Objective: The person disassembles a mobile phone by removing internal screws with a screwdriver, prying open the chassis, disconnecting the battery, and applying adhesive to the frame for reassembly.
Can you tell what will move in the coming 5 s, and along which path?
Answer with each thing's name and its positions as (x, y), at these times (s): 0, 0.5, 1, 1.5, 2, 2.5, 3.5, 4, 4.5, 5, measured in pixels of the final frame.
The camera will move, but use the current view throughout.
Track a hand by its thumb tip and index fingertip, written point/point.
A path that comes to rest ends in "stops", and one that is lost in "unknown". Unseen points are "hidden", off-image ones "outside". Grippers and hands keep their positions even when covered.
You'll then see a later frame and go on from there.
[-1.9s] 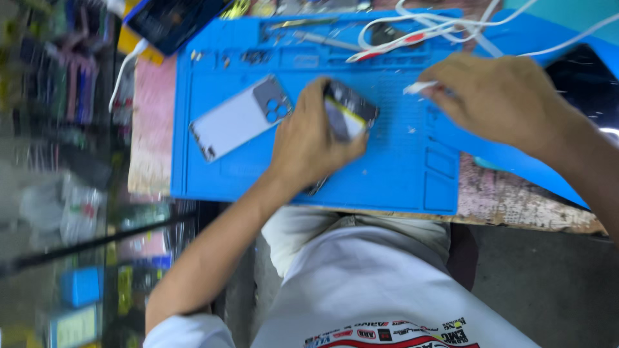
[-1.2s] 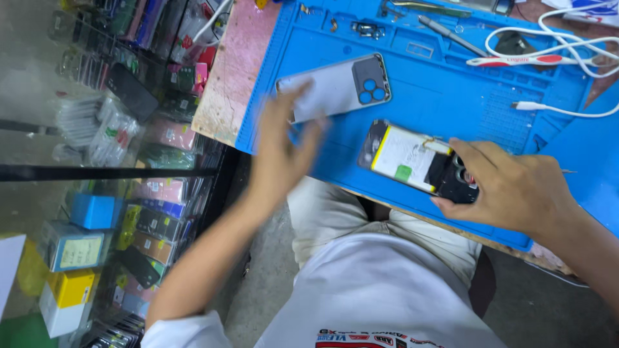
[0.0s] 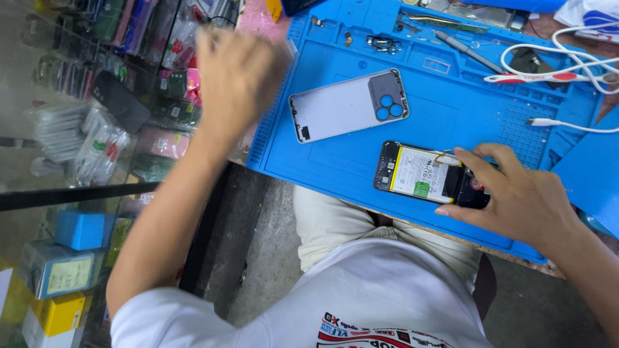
opened black smartphone: (433, 176) (426, 180) (429, 181) (442, 158) (447, 141) (449, 135) (448, 132) stops
white charging cable: hidden (208, 127) (214, 111) (230, 97) (241, 93) (236, 85) stops
red-capped precision screwdriver: (478, 184) (467, 182) (471, 181) (538, 175) (536, 148) (551, 149) (546, 150) (542, 150) stops
left hand: (282, 59)/(277, 56) (355, 177)/(362, 165) (361, 184)/(375, 160) (392, 160)/(392, 147) (408, 126)/(410, 119) (399, 114)/(409, 104) (395, 156)/(403, 90) (391, 158)/(396, 91) (391, 155)/(400, 87) (392, 155)/(399, 87)
right hand: (444, 219)/(462, 154) (439, 211)/(447, 159) (442, 221)/(455, 161) (500, 177)/(501, 161) (502, 141)/(506, 137) (522, 134)/(527, 120) (529, 136)/(530, 111) (522, 136)/(522, 111) stops

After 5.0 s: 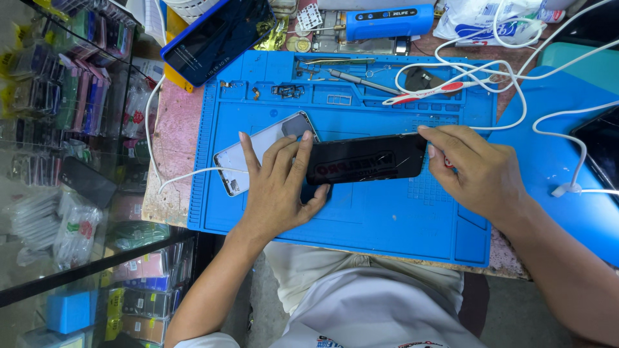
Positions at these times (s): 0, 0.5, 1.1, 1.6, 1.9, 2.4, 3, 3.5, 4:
opened black smartphone: (362, 160) (361, 161) (362, 161) (365, 162) (365, 164) (377, 203) stops
red-capped precision screwdriver: (449, 162) (449, 164) (448, 165) (448, 168) (450, 169) (482, 157) (423, 179) (415, 179) (399, 177)
left hand: (327, 188)/(306, 132) (326, 188)/(308, 131) (327, 190)/(307, 131) (328, 191)/(310, 133) (330, 191)/(314, 137) (330, 232)/(333, 230) (364, 237)/(360, 206) (365, 235)/(360, 206) (372, 231)/(365, 201)
right hand: (434, 150)/(424, 129) (434, 150)/(424, 130) (434, 152)/(426, 134) (434, 152)/(427, 135) (436, 153)/(428, 136) (488, 133)/(496, 124) (408, 184)/(427, 170) (410, 187)/(425, 173) (398, 179)/(398, 164)

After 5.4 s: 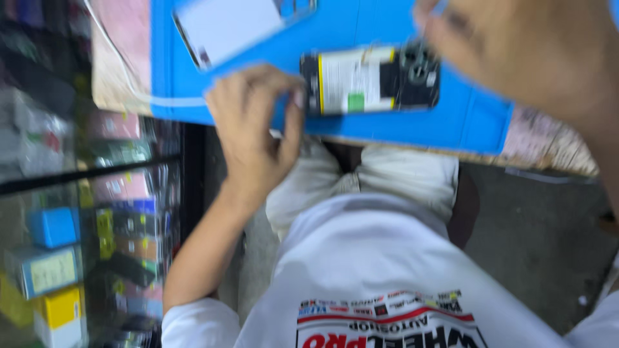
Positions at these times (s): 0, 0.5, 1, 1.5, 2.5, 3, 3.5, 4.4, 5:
opened black smartphone: (369, 79) (361, 103) (361, 97) (342, 99) (352, 91) (354, 93) (353, 93) (339, 96) (343, 92)
red-capped precision screwdriver: hidden (411, 56) (405, 49) (461, 26) (459, 9) (442, 31) (429, 25) (397, 36) (398, 33)
left hand: (298, 96)/(296, 82) (348, 81)/(351, 52) (358, 86)/(359, 53) (273, 57)/(266, 48) (337, 110)/(338, 41) (342, 129)/(351, 75) (343, 130)/(351, 77) (406, 69)/(390, 26) (347, 132)/(338, 40)

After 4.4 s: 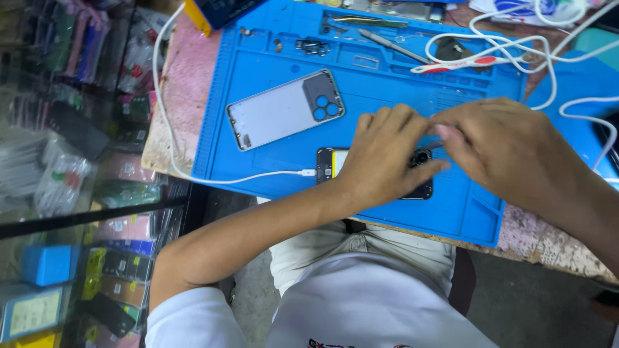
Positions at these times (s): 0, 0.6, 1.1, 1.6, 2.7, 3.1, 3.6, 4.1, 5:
opened black smartphone: (375, 174) (381, 173) (379, 177) (384, 181) (388, 163) (403, 165) (404, 164) (411, 164) (404, 166)
red-capped precision screwdriver: (437, 143) (440, 143) hidden hidden (501, 134) (481, 147) (480, 148) (469, 147) (476, 142)
left hand: (436, 165)/(429, 131) (378, 206)/(386, 135) (375, 207)/(374, 146) (383, 208)/(382, 155) (382, 74)/(403, 63) (410, 194)/(420, 161) (408, 196)/(418, 161) (412, 195)/(423, 160) (403, 198)/(409, 141)
right hand: (439, 145)/(440, 124) (445, 145)/(440, 120) (420, 157)/(410, 135) (427, 142)/(434, 129) (487, 139)/(516, 136) (475, 153)/(498, 152) (473, 151)/(493, 152) (465, 156)/(480, 139) (468, 146)/(471, 123)

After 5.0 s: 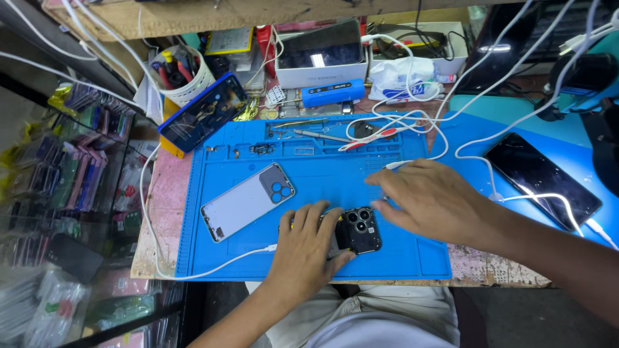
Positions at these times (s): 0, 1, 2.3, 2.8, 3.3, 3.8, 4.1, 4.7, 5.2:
opened black smartphone: (340, 232) (334, 236) (338, 234) (323, 243) (332, 242) stops
red-capped precision screwdriver: (384, 199) (382, 207) (384, 217) (376, 221) (367, 225) (371, 224) (369, 221) (398, 183) (361, 215)
left hand: (353, 259)/(339, 210) (352, 258)/(327, 232) (343, 254)/(344, 231) (363, 236)/(362, 222) (361, 266)/(339, 227) (347, 263)/(332, 243) (347, 262)/(333, 242) (318, 174)/(321, 169) (326, 256)/(334, 235)
right hand: (379, 204)/(375, 186) (379, 216)/(382, 202) (379, 226)/(388, 219) (366, 235)/(351, 212) (373, 231)/(365, 212) (373, 230)/(379, 220) (379, 230)/(385, 221) (392, 195)/(406, 185) (358, 223)/(371, 215)

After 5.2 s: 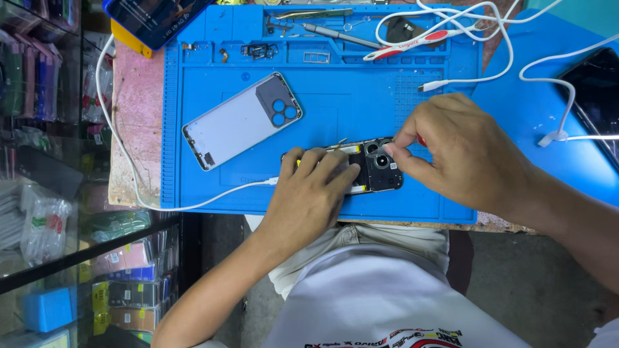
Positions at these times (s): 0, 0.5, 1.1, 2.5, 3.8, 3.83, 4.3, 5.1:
red-capped precision screwdriver: (399, 146) (376, 152) (373, 149) (407, 147) (447, 126) (447, 132) (433, 151) (426, 151)
left hand: (343, 188)/(355, 166) (371, 169)/(377, 148) (360, 195)/(344, 169) (367, 166)/(362, 145) (340, 84)/(339, 80) (336, 71)/(336, 67) (358, 174)/(359, 153) (364, 188)/(357, 164)
right hand: (392, 155)/(412, 147) (371, 165)/(387, 149) (374, 162)/(374, 139) (406, 161)/(423, 152) (431, 135)/(460, 130) (431, 137)/(460, 133) (425, 157)/(448, 153) (422, 154)/(437, 151)

